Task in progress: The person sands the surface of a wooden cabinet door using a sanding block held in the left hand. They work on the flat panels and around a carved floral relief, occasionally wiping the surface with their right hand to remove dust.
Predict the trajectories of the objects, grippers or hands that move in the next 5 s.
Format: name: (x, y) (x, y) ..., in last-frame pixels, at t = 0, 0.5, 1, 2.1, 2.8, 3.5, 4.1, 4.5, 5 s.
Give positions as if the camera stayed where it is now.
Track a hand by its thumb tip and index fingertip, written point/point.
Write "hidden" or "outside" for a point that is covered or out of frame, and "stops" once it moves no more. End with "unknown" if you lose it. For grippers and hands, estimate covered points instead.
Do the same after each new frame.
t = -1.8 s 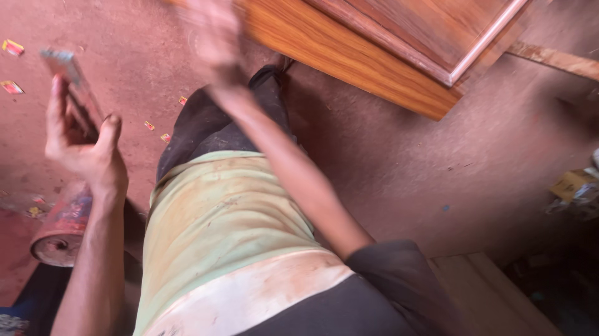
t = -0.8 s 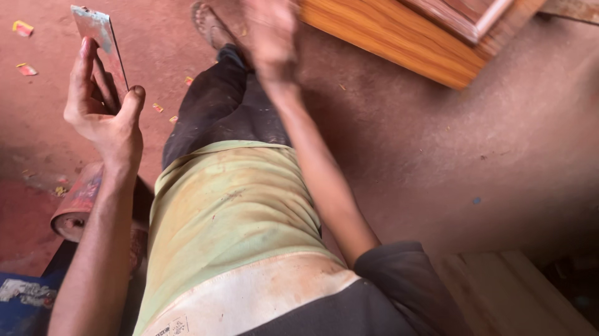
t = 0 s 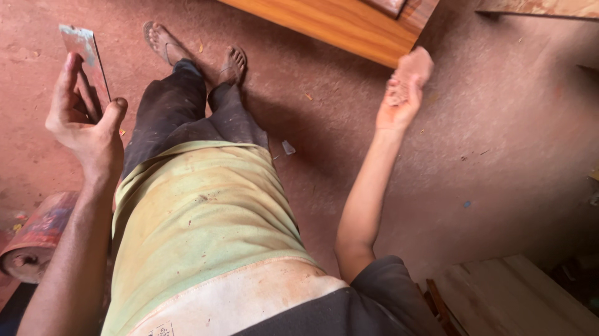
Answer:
flat metal scraper blade: (88, 67) (88, 77) (99, 82) (21, 86) (35, 73) outside outside outside outside
small pinkish cloth pad: (414, 68) (377, 29) (267, 13) hidden (375, 43) outside outside outside outside
left hand: (119, 103)/(73, 57) (122, 107)/(78, 68) (123, 105)/(83, 74) (60, 102)/(10, 80) (71, 89)/(18, 63) outside outside outside outside
right hand: (418, 78)/(417, 67) (368, 46)/(373, 21) (286, 33)/(256, 24) outside (365, 43)/(373, 27) outside outside (172, 6)/outside outside

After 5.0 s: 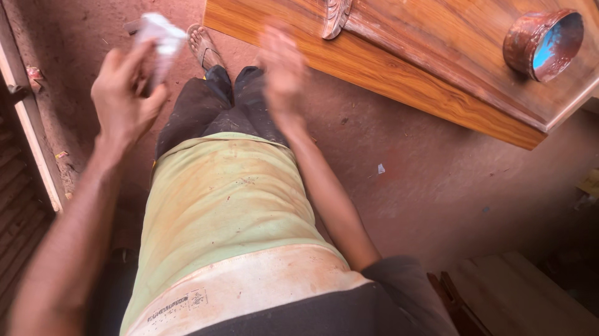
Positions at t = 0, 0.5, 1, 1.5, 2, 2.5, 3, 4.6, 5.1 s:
flat metal scraper blade: (159, 49) (278, 38) (312, 39) (294, 26) (186, 23) (165, 24) (151, 26) outside outside
small pinkish cloth pad: (277, 39) (357, 72) (354, 70) (329, 60) (310, 10) hidden hidden hidden outside
left hand: (163, 81)/(153, 39) (256, 62)/(276, 30) (294, 59)/(310, 28) (269, 52)/(283, 11) (192, 59)/(180, 13) (170, 64)/(154, 13) (169, 68)/(144, 25) (173, 25)/outside outside
right hand: (274, 59)/(265, 40) (346, 94)/(353, 68) (346, 89)/(351, 64) (323, 67)/(322, 45) (297, 40)/(290, 6) outside outside unknown

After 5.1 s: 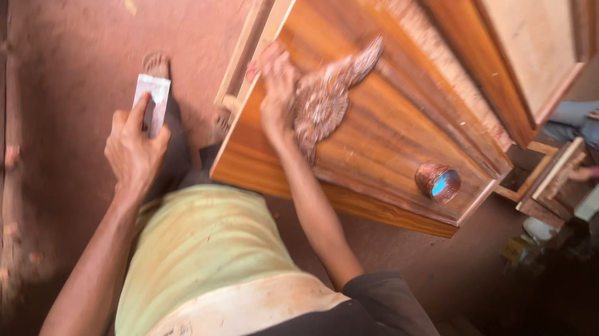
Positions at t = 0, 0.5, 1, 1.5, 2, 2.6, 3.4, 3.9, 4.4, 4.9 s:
flat metal scraper blade: (151, 103) (161, 92) (182, 109) (209, 121) (281, 145) (342, 172) (297, 147) (317, 155) (343, 153) (267, 133)
small pinkish cloth pad: (272, 59) (286, 128) (340, 103) (381, 85) (353, 125) (327, 205) (336, 152) (355, 166) (319, 181) (313, 143)
left hand: (162, 128)/(146, 93) (168, 118)/(159, 85) (184, 134)/(181, 98) (210, 144)/(209, 110) (269, 169)/(284, 140) (328, 175)/(347, 169) (281, 170)/(300, 145) (292, 166)/(324, 148) (322, 156)/(347, 145) (256, 155)/(270, 127)
right hand: (282, 87)/(268, 54) (285, 137)/(289, 114) (345, 86)/(360, 72) (366, 90)/(381, 71) (345, 137)/(358, 126) (316, 213)/(329, 202) (329, 167)/(343, 153) (333, 171)/(347, 161) (313, 191)/(324, 178) (309, 160)/(316, 146)

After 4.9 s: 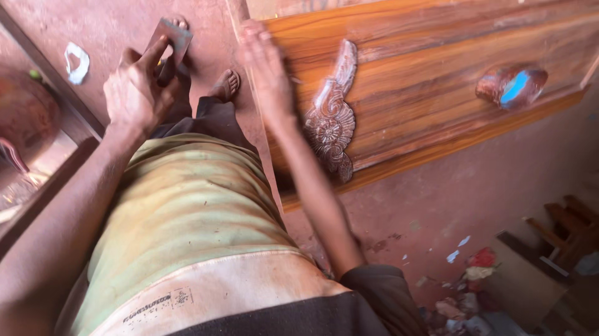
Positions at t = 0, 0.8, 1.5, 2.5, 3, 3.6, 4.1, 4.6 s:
flat metal scraper blade: (168, 49) (161, 54) (229, 52) (150, 63) (165, 64) (202, 74) (221, 92) (226, 94)
small pinkish cloth pad: (255, 37) (243, 31) (255, 111) (269, 134) (285, 96) (276, 109) (282, 158) (313, 170)
left hand: (176, 83)/(165, 38) (171, 89)/(160, 45) (233, 94)/(219, 44) (163, 89)/(134, 46) (174, 97)/(154, 52) (206, 102)/(196, 57) (219, 109)/(222, 69) (210, 113)/(222, 77)
right hand: (270, 63)/(255, 37) (255, 74)/(237, 49) (247, 133)/(245, 109) (249, 144)/(259, 123) (263, 106)/(282, 96) (270, 132)/(278, 113) (278, 160)/(289, 148) (310, 169)/(306, 161)

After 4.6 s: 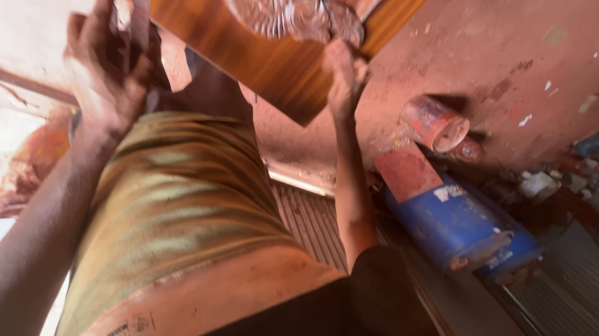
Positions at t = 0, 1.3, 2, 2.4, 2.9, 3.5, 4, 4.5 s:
flat metal scraper blade: (134, 23) (151, 20) (106, 26) (109, 25) (151, 71) (57, 80) (118, 66) (116, 69)
small pinkish cloth pad: (340, 56) (298, 80) (344, 63) (362, 56) (188, 15) (194, 81) (219, 33) hidden
left hand: (141, 62)/(104, 2) (159, 56)/(135, 7) (135, 58)/(82, 3) (136, 62)/(85, 6) (160, 110)/(111, 52) (93, 109)/(20, 74) (141, 97)/(101, 49) (136, 103)/(93, 57)
right hand: (336, 57)/(323, 49) (303, 88)/(296, 74) outside (350, 55)/(361, 37) (207, 27)/(195, 12) (203, 72)/(201, 67) (234, 62)/(210, 25) unknown

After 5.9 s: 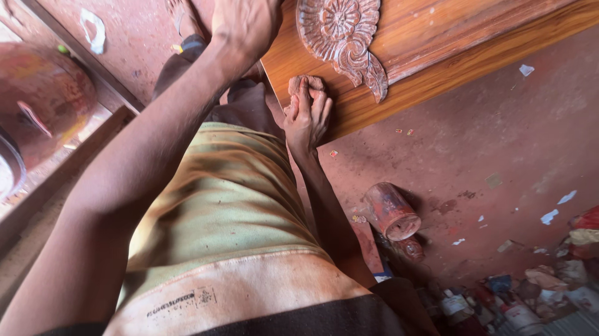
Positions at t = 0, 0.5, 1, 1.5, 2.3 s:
small pinkish cloth pad: (305, 88) (286, 61) (298, 27) (304, 58) (293, 85)
left hand: (273, 9)/(270, 10) (252, 2)/outside (208, 45)/outside (213, 46)/(204, 1) (221, 22)/(224, 11)
right hand: (295, 95)/(304, 77) (283, 86)/(283, 55) (279, 40)/(294, 14) (302, 83)/(308, 54) (291, 103)/(292, 81)

